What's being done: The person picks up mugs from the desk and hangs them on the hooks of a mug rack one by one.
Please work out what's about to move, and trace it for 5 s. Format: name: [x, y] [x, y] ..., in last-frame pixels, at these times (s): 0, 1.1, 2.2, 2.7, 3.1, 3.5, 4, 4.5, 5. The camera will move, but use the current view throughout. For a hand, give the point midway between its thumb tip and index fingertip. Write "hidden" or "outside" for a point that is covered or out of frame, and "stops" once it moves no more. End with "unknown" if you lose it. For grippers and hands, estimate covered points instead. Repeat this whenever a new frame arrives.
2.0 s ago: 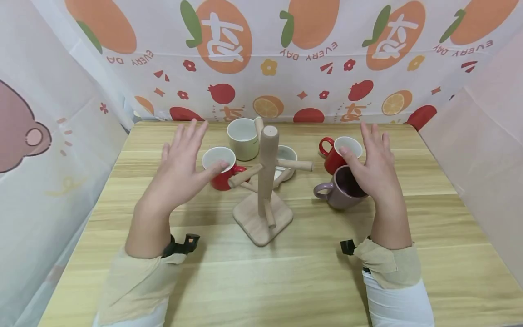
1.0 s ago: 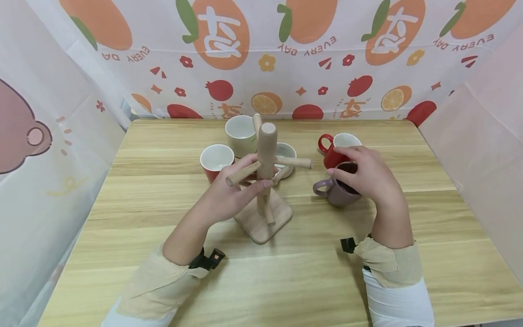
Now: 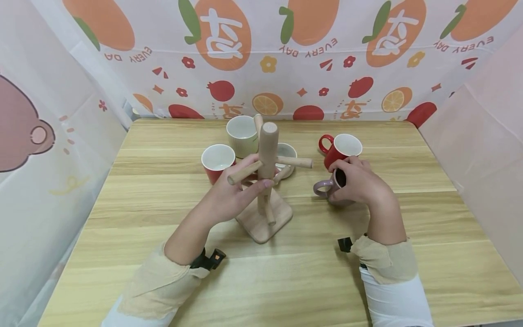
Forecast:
purple mug: [340, 187] [310, 232] [268, 237] [266, 231] [267, 229] [268, 230] stops
left hand: [260, 174] [228, 212] [250, 240] [244, 229] [242, 227] [244, 226] [237, 210] [254, 188] [263, 190]
right hand: [317, 186] [298, 224] [263, 224] [261, 214] [261, 210] [261, 211] [262, 210] [264, 209] [267, 207]

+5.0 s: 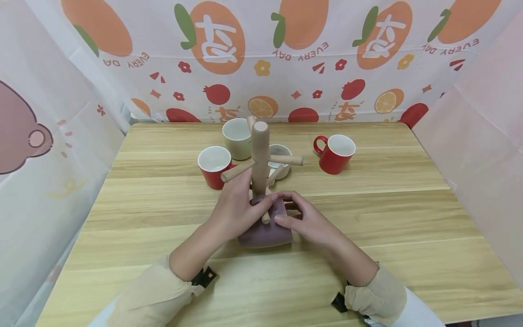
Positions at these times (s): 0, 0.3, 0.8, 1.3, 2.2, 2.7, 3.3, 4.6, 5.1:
right hand: [262, 206] [267, 194] [269, 157] [238, 146] [231, 160] [232, 159] [239, 154] [243, 151] [244, 150]

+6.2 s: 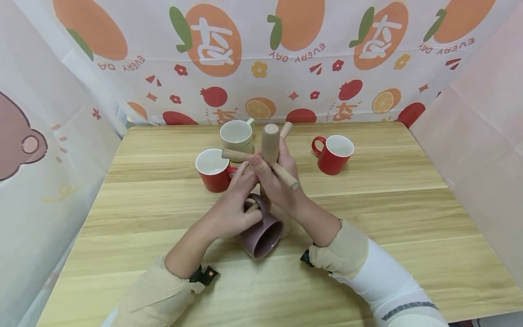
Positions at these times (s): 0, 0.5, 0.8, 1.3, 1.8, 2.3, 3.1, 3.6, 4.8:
red mug with white inside: [335, 154] [335, 154] [335, 154] [335, 154] [325, 156] [326, 156] [337, 150] [351, 158] [311, 244]
left hand: [252, 189] [259, 189] [258, 189] [257, 190] [257, 190] [257, 191] [256, 185] [217, 180] [280, 256]
right hand: [242, 154] [260, 154] [295, 138] [305, 141] [307, 148] [309, 149] [331, 136] [347, 142] [312, 257]

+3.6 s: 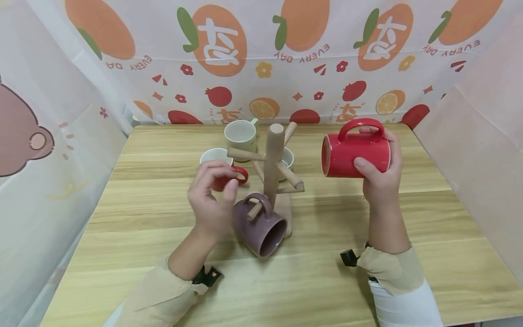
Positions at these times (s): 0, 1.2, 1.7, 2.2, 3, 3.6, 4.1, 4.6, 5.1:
red mug with white inside: [355, 153] [316, 237] [314, 229] [328, 224] [327, 197] [309, 203] [302, 204] [297, 203] [294, 201]
left hand: [222, 177] [284, 251] [284, 247] [267, 230] [262, 180] stops
right hand: [351, 142] [315, 252] [325, 210] [331, 189] [307, 171] [289, 176] [286, 177] [281, 178] [279, 176]

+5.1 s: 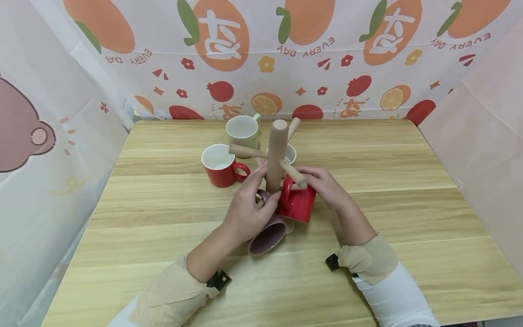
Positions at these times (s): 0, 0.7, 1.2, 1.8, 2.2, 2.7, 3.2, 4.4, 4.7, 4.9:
right hand: [281, 173] [277, 176] [276, 176] [279, 172] [280, 169] [310, 151] [277, 157] [256, 144] stops

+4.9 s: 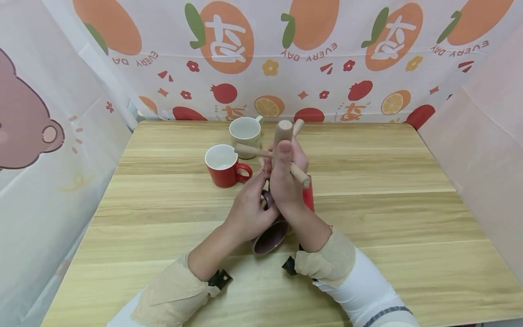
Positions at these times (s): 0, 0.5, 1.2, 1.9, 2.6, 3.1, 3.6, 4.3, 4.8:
wooden mug rack: [279, 174] [278, 176] [278, 177] [283, 177] [295, 178] [296, 178] stops
left hand: [263, 187] [263, 188] [260, 188] [268, 190] [286, 201] [287, 200] [281, 198] [226, 171] [222, 170]
right hand: [261, 149] [261, 152] [262, 154] [268, 152] [288, 153] [285, 155] stops

